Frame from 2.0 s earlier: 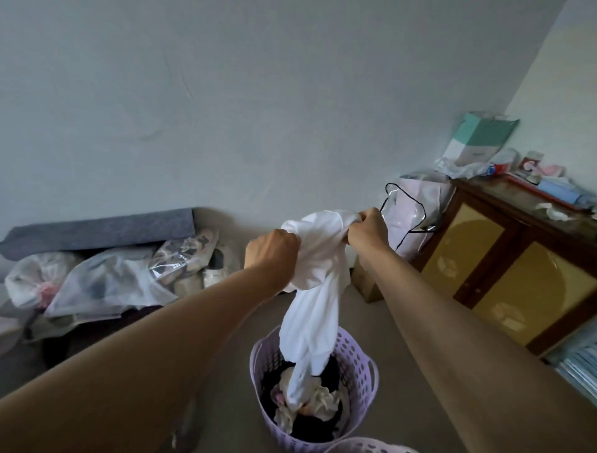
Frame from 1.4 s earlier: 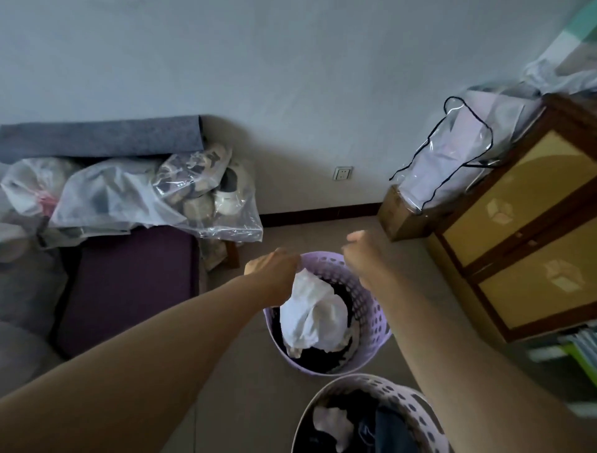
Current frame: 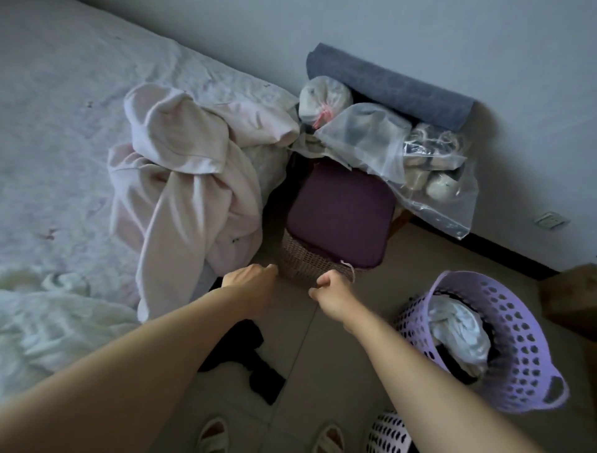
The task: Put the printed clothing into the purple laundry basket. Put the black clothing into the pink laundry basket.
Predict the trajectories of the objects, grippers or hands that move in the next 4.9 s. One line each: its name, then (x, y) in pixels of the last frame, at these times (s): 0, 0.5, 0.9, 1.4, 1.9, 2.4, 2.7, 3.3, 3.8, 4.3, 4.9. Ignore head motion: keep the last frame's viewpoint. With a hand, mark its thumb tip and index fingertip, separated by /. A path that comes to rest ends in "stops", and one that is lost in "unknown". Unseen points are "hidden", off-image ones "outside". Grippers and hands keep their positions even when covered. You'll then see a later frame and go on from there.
black garment: (241, 347) (241, 347) (241, 347) (241, 347) (220, 326) (229, 327) (239, 317) (274, 323) (313, 321) (414, 331) outside
left hand: (268, 295)/(271, 272) (218, 338)/(219, 318) (215, 345)/(219, 323) (218, 361)/(221, 346) (233, 352)/(231, 332) (224, 334)/(223, 335) (234, 312)/(233, 313) (271, 268)/(269, 269) (333, 233)/(331, 245) (459, 354)/(470, 253) outside
right hand: (306, 290)/(312, 282) (248, 324)/(256, 316) (251, 333)/(257, 326) (242, 350)/(247, 342) (232, 346)/(236, 335) (245, 336)/(250, 332) (260, 313)/(256, 314) (262, 312)/(282, 279) (338, 268)/(337, 253) (586, 253)/(560, 233) unknown

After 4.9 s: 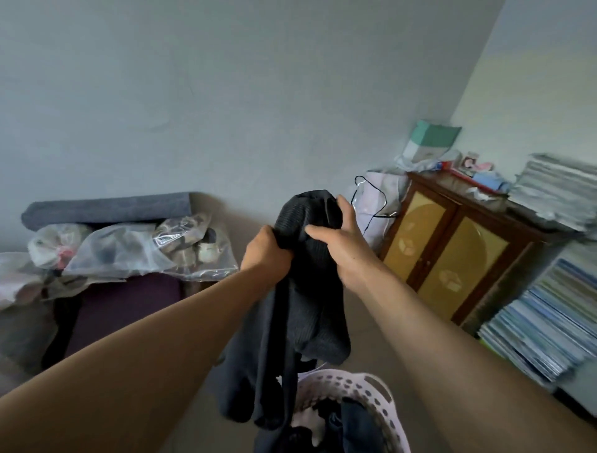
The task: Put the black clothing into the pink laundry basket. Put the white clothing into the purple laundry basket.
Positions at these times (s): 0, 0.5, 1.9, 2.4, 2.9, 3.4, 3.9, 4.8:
black garment: (294, 313) (365, 290) outside stops
left hand: (288, 250)/(281, 243) (416, 221)/(401, 211) (341, 379)/(336, 375) (257, 378)/(249, 371) (86, 425)/(78, 413) outside outside outside
right hand: (302, 231)/(332, 195) (422, 237)/(431, 213) (357, 378)/(350, 378) (267, 371)/(273, 363) (96, 416)/(115, 395) outside outside outside

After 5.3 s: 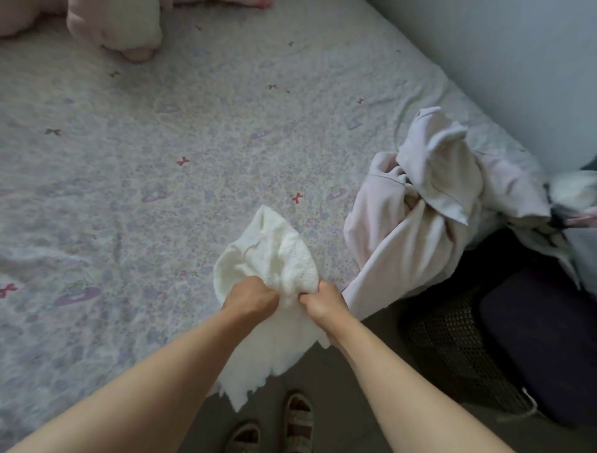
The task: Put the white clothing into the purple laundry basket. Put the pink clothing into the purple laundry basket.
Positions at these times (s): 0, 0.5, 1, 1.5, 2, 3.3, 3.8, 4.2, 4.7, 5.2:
white knit garment: (269, 299) (362, 333) outside outside outside hidden hidden hidden hidden hidden
left hand: (267, 297)/(267, 300) (423, 317)/(420, 290) outside outside outside (576, 249)/(560, 231) (476, 201)/(458, 184) (447, 200)/(426, 177) (424, 188)/(401, 164) (398, 181)/(398, 180)
right hand: (299, 295)/(291, 289) (430, 347)/(460, 293) outside unknown

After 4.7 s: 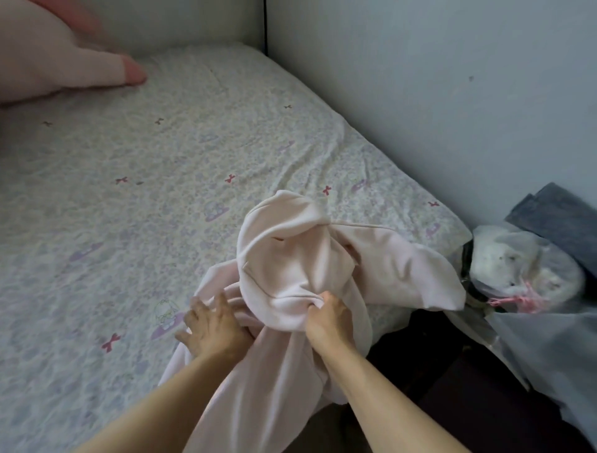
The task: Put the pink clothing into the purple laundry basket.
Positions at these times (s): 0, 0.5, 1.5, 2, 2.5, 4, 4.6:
pale pink hoodie: (285, 313) (287, 326) (327, 380) outside outside outside outside
left hand: (247, 325)/(222, 291) (197, 333)/(202, 327) unknown
right hand: (320, 301)/(317, 300) (336, 317)/(339, 312) unknown

